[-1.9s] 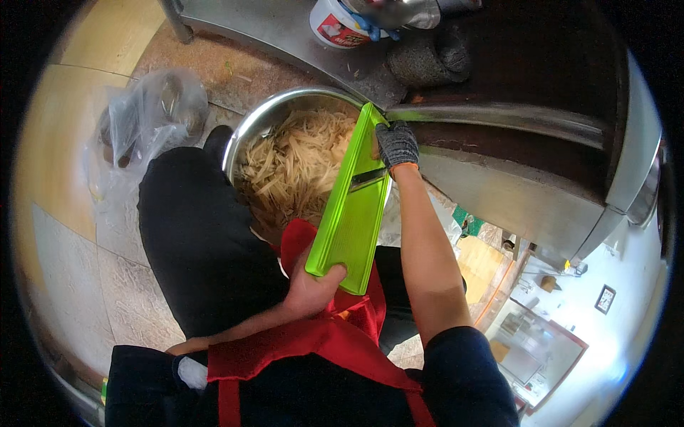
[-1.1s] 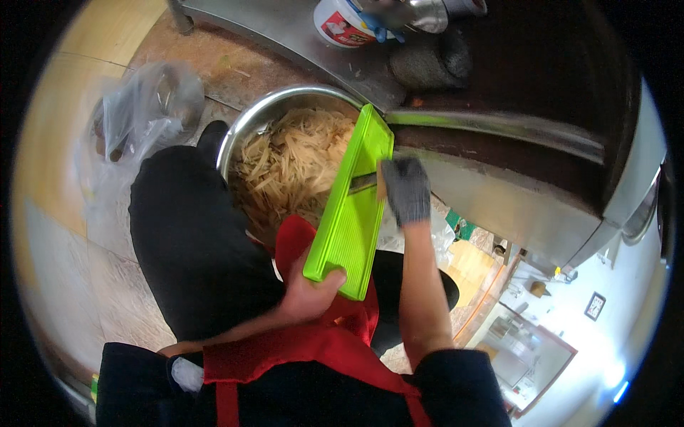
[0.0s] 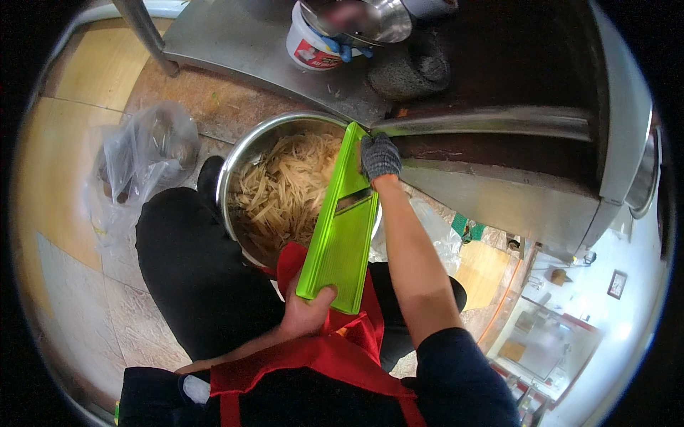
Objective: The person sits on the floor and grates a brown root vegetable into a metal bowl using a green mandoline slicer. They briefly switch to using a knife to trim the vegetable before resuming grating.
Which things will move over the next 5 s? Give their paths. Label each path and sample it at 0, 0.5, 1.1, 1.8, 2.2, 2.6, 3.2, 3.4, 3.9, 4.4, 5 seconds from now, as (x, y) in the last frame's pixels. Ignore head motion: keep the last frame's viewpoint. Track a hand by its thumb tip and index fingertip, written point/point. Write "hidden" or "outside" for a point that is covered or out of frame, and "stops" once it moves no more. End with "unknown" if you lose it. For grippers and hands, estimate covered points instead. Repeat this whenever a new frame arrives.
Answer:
small brown root vegetable piece: (360, 159) (348, 206) (346, 237) hidden hidden hidden hidden hidden hidden (358, 251) hidden
right hand: (366, 138)/(374, 144) (357, 184)/(366, 187) (351, 213)/(361, 214) (350, 209)/(361, 209) (367, 167)/(375, 166) (362, 159)/(371, 160) (350, 193)/(359, 182) (362, 143)/(372, 135) (351, 193)/(358, 185) (357, 209)/(365, 201) (335, 251)/(343, 243)

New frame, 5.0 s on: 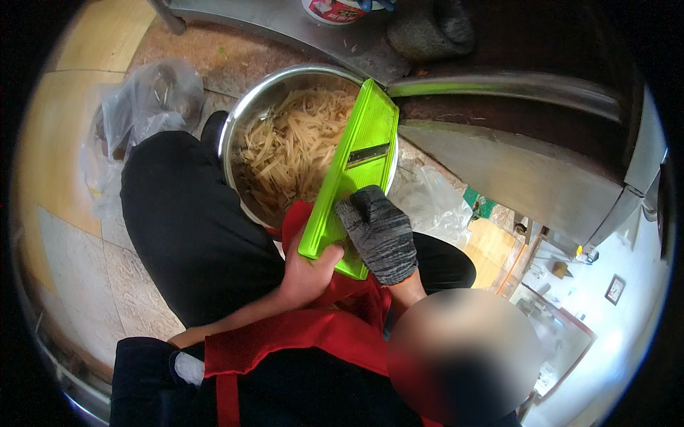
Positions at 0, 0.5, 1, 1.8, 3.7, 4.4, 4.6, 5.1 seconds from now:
green mandoline slicer: (353, 179) (357, 175) (355, 178) (353, 182) (364, 168) (375, 177) (384, 188) (360, 210)
left hand: (338, 247)/(338, 232) (339, 247)/(339, 229) (339, 247)/(341, 228) (340, 250)/(342, 230) (326, 209)/(330, 180) (335, 216)/(344, 190) (368, 215)/(365, 191) (142, 274)/(147, 213)
right hand: (348, 209)/(357, 201) (361, 213)/(359, 194) (380, 105)/(385, 114) (376, 117)/(384, 125) (475, 284)/(469, 279) (496, 269)/(494, 253) (442, 207)/(443, 188) (389, 215)/(366, 196)

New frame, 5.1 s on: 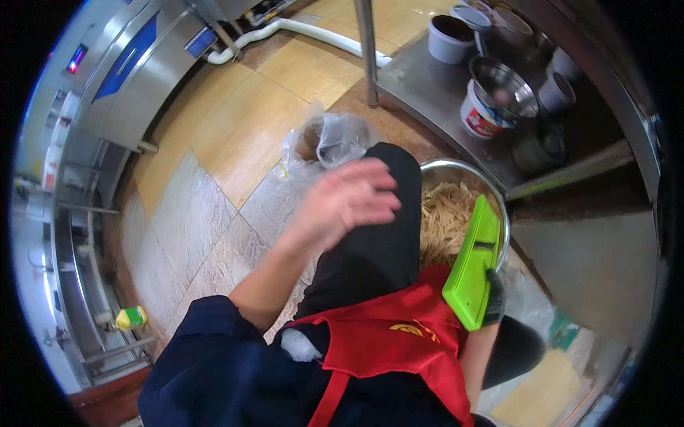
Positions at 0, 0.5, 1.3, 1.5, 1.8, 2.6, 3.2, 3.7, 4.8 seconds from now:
green mandoline slicer: (473, 263) (451, 273) (446, 267) (456, 274) stops
large round brown root vegetable: (311, 137) (320, 137) (344, 94) (460, 114) (531, 234) (545, 230) (537, 215) (542, 187) (529, 196)
left hand: (365, 184)/(379, 167) (316, 144)/(311, 139) (331, 91)/(342, 85) (442, 141)/(448, 80) (494, 250)/(540, 209) (527, 241)/(543, 191) (522, 204)/(519, 185) (529, 208)/(526, 157) (509, 165)/(522, 176)
right hand: (492, 271)/(479, 258) (460, 278)/(459, 275) (482, 255)/(496, 242) (515, 229)/(498, 218) (526, 244)/(527, 218) (542, 250)/(543, 231) (541, 247)/(550, 231) unknown

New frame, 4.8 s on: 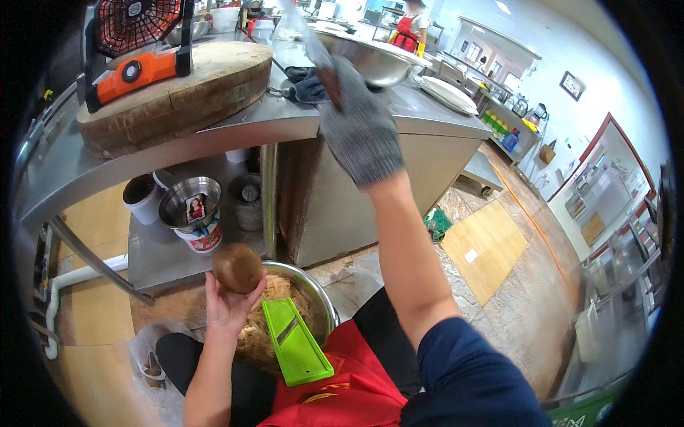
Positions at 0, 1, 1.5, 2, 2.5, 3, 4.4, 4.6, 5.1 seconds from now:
large round brown root vegetable: (237, 268) (239, 278) (242, 286) (228, 271) (219, 271) (219, 272) (227, 272) (226, 275) (220, 281)
steel cleaver: (305, 37) (286, 275) (279, 270) (238, 295) (225, 295) (208, 278) hidden hidden hidden
left hand: (209, 269)/(231, 255) (226, 273)/(227, 252) (233, 282)/(229, 260) (217, 281)/(202, 266) (213, 279)/(190, 264) (215, 280)/(187, 268) (218, 271)/(210, 255) (221, 270)/(214, 259) (191, 267)/(219, 266)
right hand: (327, 103)/(332, 73) (315, 318)/(315, 320) (307, 309)/(306, 314) (310, 350)/(295, 317) (295, 350)/(279, 316) (272, 338)/(260, 304) (241, 273)/(232, 255) (245, 291)/(238, 277) (437, 289)/(441, 290)

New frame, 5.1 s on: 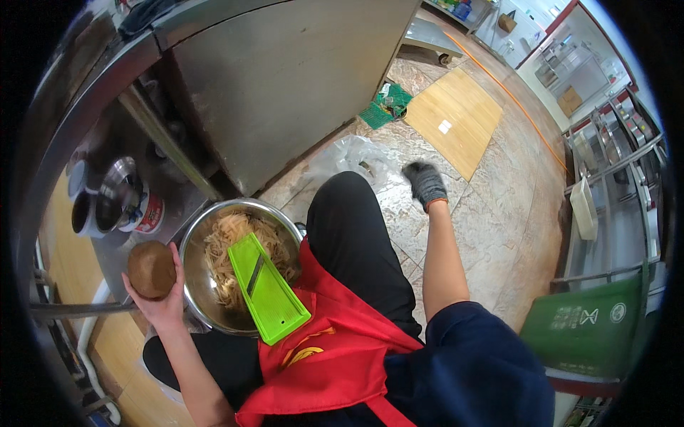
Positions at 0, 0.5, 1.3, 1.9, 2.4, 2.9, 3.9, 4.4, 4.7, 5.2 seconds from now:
large round brown root vegetable: (152, 269) (147, 273) (148, 256) (146, 259) (169, 257) (166, 261) (149, 267) (149, 265) (150, 265) (143, 269)
steel cleaver: hidden hidden hidden hidden (187, 188) (169, 200) (161, 267) (141, 282) (128, 262) (153, 271)
left hand: (119, 275)/(146, 253) (119, 280)/(137, 267) (122, 271)/(138, 240) (125, 263)/(138, 237) (143, 262)/(153, 244) (148, 266)/(149, 251) (137, 277)/(134, 267) (135, 279)/(129, 275) (141, 278)/(128, 277) (126, 275)/(133, 256)
right hand: (392, 174)/(397, 174) (343, 145)/(341, 139) (118, 190)/(92, 170) (109, 23)/outside (216, 249)/(223, 252) (195, 249)/(202, 253) (235, 332)/(205, 290) (218, 338)/(204, 311) (212, 332)/(207, 317) (216, 324)/(195, 294)

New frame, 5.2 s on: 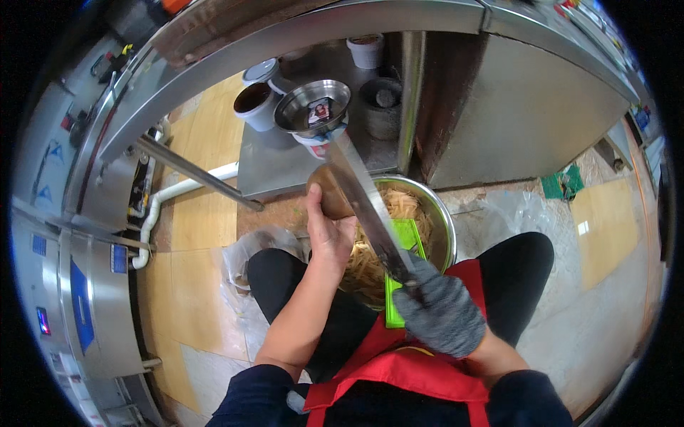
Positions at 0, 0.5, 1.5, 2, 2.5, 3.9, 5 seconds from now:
green mandoline slicer: (404, 267) (404, 267) (404, 267) (404, 267) (404, 267) (387, 297) (388, 290)
large round brown root vegetable: (335, 191) (344, 192) (369, 197) (312, 179) (291, 184) (276, 190) hidden
steel cleaver: (364, 205) (400, 209) outside hidden hidden hidden hidden
left hand: (316, 185)/(328, 173) (321, 187)/(343, 173) (334, 188)/(362, 173) (272, 184)/(298, 164) (254, 187)/(276, 169) (243, 191)/(269, 173) unknown
right hand: (400, 294)/(398, 255) (434, 272)/(426, 262) outside outside unknown

